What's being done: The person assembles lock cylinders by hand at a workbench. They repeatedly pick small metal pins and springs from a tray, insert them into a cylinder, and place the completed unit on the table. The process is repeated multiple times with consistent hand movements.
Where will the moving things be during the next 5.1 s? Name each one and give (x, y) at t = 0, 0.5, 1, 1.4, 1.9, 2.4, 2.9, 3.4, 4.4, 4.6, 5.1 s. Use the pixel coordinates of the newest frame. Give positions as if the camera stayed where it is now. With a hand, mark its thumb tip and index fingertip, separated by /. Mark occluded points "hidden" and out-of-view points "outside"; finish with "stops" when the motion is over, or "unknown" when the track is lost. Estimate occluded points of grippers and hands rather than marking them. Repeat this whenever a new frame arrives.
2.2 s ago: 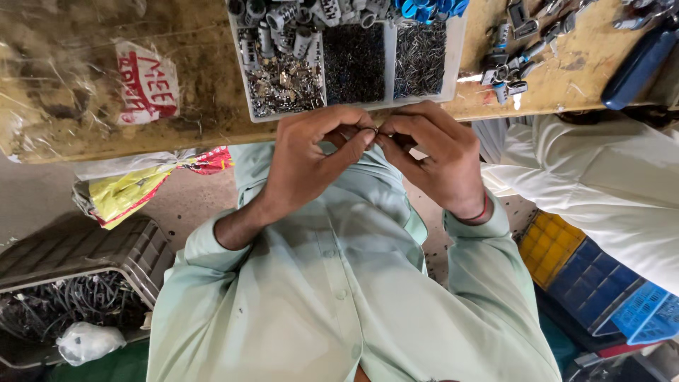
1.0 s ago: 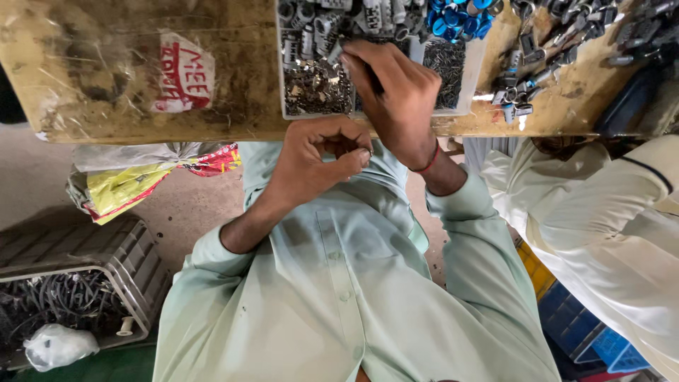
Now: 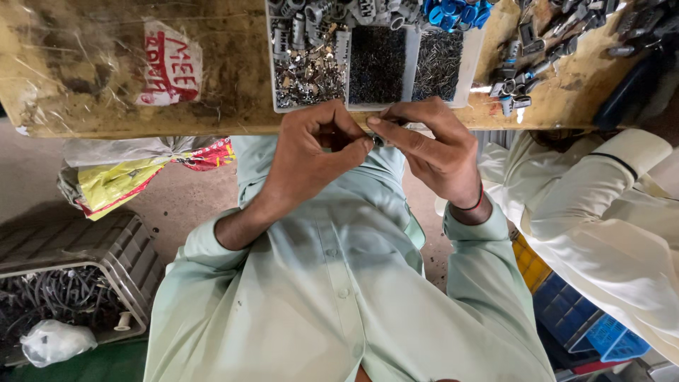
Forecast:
bunch of keys with lock cylinders: (510, 85) (510, 85) (510, 85) (510, 85) (510, 85) (510, 85) (510, 85) (537, 126) (518, 129) (538, 58) (533, 57)
grey slotted lock cylinder: (377, 139) (380, 137) (378, 136) (379, 126) (380, 146) (382, 122) (375, 141) (393, 141) hidden hidden hidden
blue cylinder cap: hidden hidden hidden hidden hidden (388, 122) (380, 143) (401, 143) hidden hidden hidden
left hand: (366, 144)/(353, 145) (370, 136)/(366, 135) (365, 136)/(358, 138) (383, 153)/(374, 130) (371, 154)/(378, 145) (368, 146)/(372, 135) (374, 142)/(376, 127) (393, 152)/(408, 128) (387, 134)/(395, 102) (311, 80)/(304, 60) (314, 86)/(304, 79)
right hand: (384, 139)/(375, 125) (394, 142)/(384, 122) (380, 139)/(383, 124) (386, 134)/(386, 118) outside (396, 127)/(397, 117) (388, 153)/(391, 120) (568, 111)/(571, 106) (521, 116)/(518, 102) (547, 80)/(577, 52) (385, 78)/(393, 65)

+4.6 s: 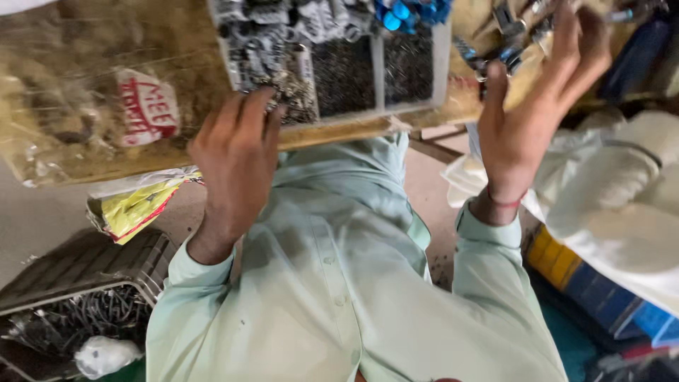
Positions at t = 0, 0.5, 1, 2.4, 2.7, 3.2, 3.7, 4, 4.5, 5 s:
small metal shutter plate with spring: hidden hidden (297, 119) (349, 137) (346, 133) (370, 135) (372, 137) (357, 134) (365, 145) (360, 149)
left hand: (280, 109)/(269, 93) (284, 114)/(271, 111) (293, 118)/(289, 111) (343, 142)/(345, 134) (343, 135)/(341, 129) (364, 138)/(366, 132) (365, 142)/(370, 135) (353, 138)/(355, 131) (356, 149)/(359, 142) (350, 150)/(351, 142)
right hand: (510, 80)/(533, 51) (355, 95)/(360, 82) (355, 93)/(363, 86) (371, 113)/(371, 107) (416, 85)/(420, 80) (385, 142)/(389, 133) (408, 129)/(410, 121) (436, 83)/(439, 80) (374, 151)/(379, 143) (368, 150)/(378, 143)

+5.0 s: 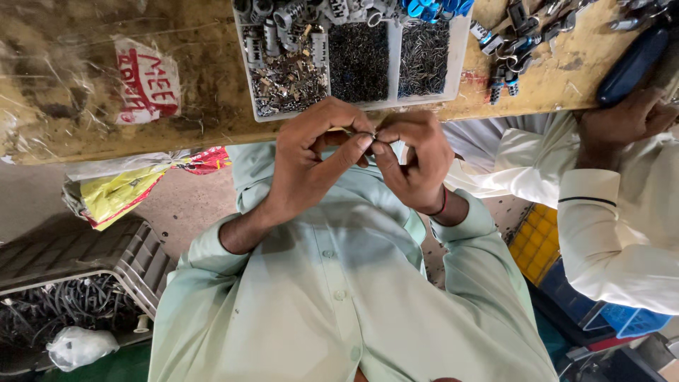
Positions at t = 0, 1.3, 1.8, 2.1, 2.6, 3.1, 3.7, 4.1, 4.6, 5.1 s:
grey slotted lock cylinder: hidden (361, 117) (352, 127) (357, 126) (355, 137) (354, 141) (366, 127) (370, 131) (367, 159) (344, 138)
blue cylinder cap: hidden hidden hidden hidden hidden hidden (382, 126) (379, 130) (372, 160) (352, 141)
small metal shutter plate with spring: (372, 136) (352, 128) hidden hidden hidden hidden hidden hidden hidden hidden
left hand: (364, 136)/(366, 127) (344, 134)/(347, 134) (343, 128)/(332, 130) (343, 127)/(338, 124) (342, 136)/(335, 135) (348, 147)/(346, 135) (347, 149)/(363, 130) (358, 152)/(362, 139) (364, 168)/(382, 135) (348, 146)/(354, 128)
right hand: (379, 138)/(390, 130) (373, 112)/(349, 98) (376, 127)/(350, 120) (374, 126)/(356, 115) (369, 135)/(363, 130) (432, 42)/(435, 32) (382, 130)/(382, 111) (392, 130)/(380, 118) (373, 163)/(389, 126) (529, 77)/(546, 53)

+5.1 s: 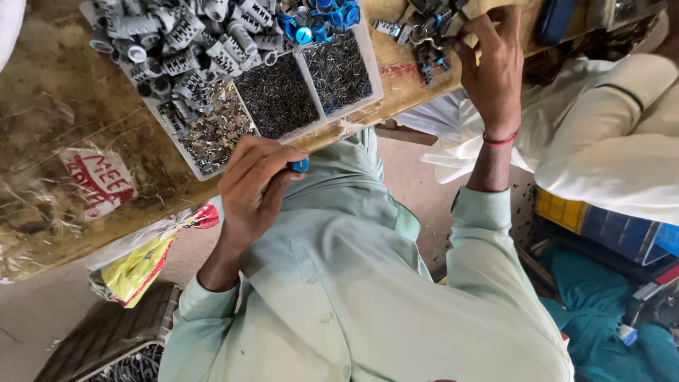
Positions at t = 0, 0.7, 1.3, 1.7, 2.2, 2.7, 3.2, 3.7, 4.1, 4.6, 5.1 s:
bunch of keys with lock cylinders: (426, 38) (376, 148) (362, 146) (438, 29) (403, 21) stops
grey slotted lock cylinder: (293, 164) (331, 161) hidden hidden hidden hidden hidden hidden hidden hidden hidden
blue cylinder cap: (301, 164) (338, 160) hidden hidden hidden hidden hidden hidden hidden hidden hidden
small metal shutter plate with spring: hidden hidden hidden hidden hidden (231, 135) (300, 130) (301, 139) (297, 155) (296, 144) (311, 145)
left hand: (302, 169)/(297, 153) (338, 171)/(333, 147) (344, 195)/(338, 176) (261, 140)/(253, 116) (232, 136)/(222, 139) (230, 141)/(219, 136) (291, 137)/(290, 122) (296, 147)/(293, 125) (294, 159)/(291, 150) (292, 149)/(289, 142) (301, 152)/(299, 142)
right hand: (463, 44)/(468, 18) (362, 152)/(366, 130) (358, 180)/(324, 159) (459, 35)/outside (292, 99)/(289, 90) (291, 102)/(291, 96) (318, 125)/(317, 124) (314, 141)/(316, 130) (322, 105)/(320, 99) (354, 73)/(357, 61) (320, 149)/(323, 139)

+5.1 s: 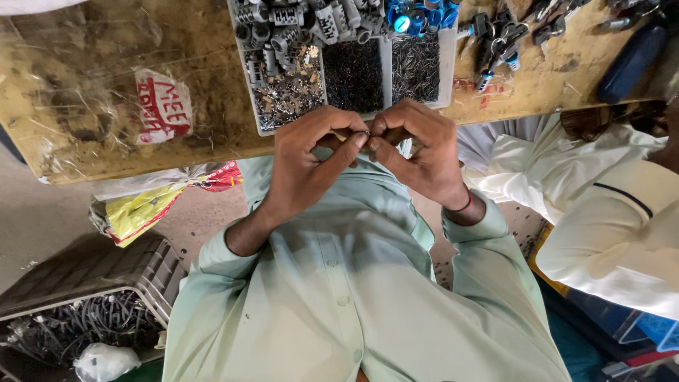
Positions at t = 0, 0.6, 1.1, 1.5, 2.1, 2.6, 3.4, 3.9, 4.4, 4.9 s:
grey slotted lock cylinder: hidden hidden hidden hidden (365, 128) (358, 133) (359, 139) (356, 141) (361, 143) (355, 166)
blue cylinder cap: hidden hidden hidden hidden hidden hidden hidden (409, 33) (368, 143) (362, 168)
small metal shutter plate with spring: (368, 135) (363, 132) (354, 143) (355, 137) (357, 131) hidden hidden hidden hidden hidden
left hand: (358, 139)/(359, 129) (356, 137)/(354, 128) (349, 148)/(351, 142) (349, 141)/(350, 137) (352, 135)/(344, 133) (348, 138)/(338, 140) (361, 150)/(357, 134) (350, 145)/(359, 134) (353, 158)/(354, 150) (359, 172)/(363, 153)
right hand: (374, 141)/(380, 132) (368, 137)/(374, 131) (364, 151)/(361, 136) (339, 37)/outside (372, 122)/(362, 112) (375, 126)/(355, 121) (363, 145)/(363, 118) (413, 40)/(426, 27) (375, 146)/(377, 126) (404, 156)/(392, 150)

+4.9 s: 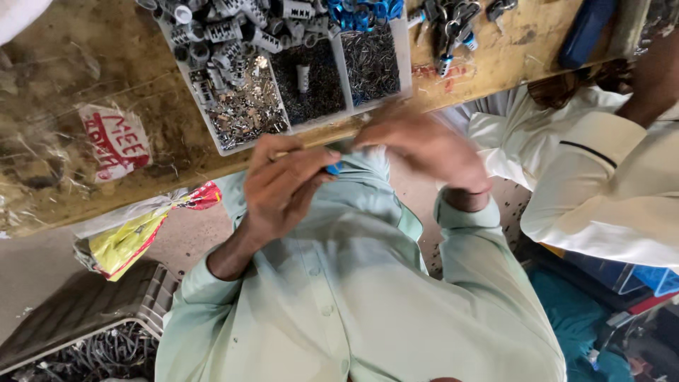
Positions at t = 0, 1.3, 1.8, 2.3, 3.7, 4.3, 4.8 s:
bunch of keys with lock cylinders: (451, 25) (536, 87) (397, 140) hidden hidden hidden hidden
grey slotted lock cylinder: (325, 168) (317, 138) hidden hidden hidden hidden hidden
blue cylinder cap: (332, 169) (327, 137) hidden hidden hidden hidden hidden
small metal shutter plate with spring: hidden hidden hidden hidden (314, 97) (327, 100) (330, 107)
left hand: (330, 173)/(329, 154) (328, 143)/(330, 121) (344, 176)/(346, 154) (259, 134)/(263, 117) (303, 107)/(306, 90) (319, 109)/(317, 91) (319, 113)/(319, 97)
right hand: (373, 150)/(358, 147) (527, 95)/(534, 77) (374, 169)/(325, 136) outside (337, 81)/(332, 85) (338, 94)/(337, 93) (344, 100)/(334, 104)

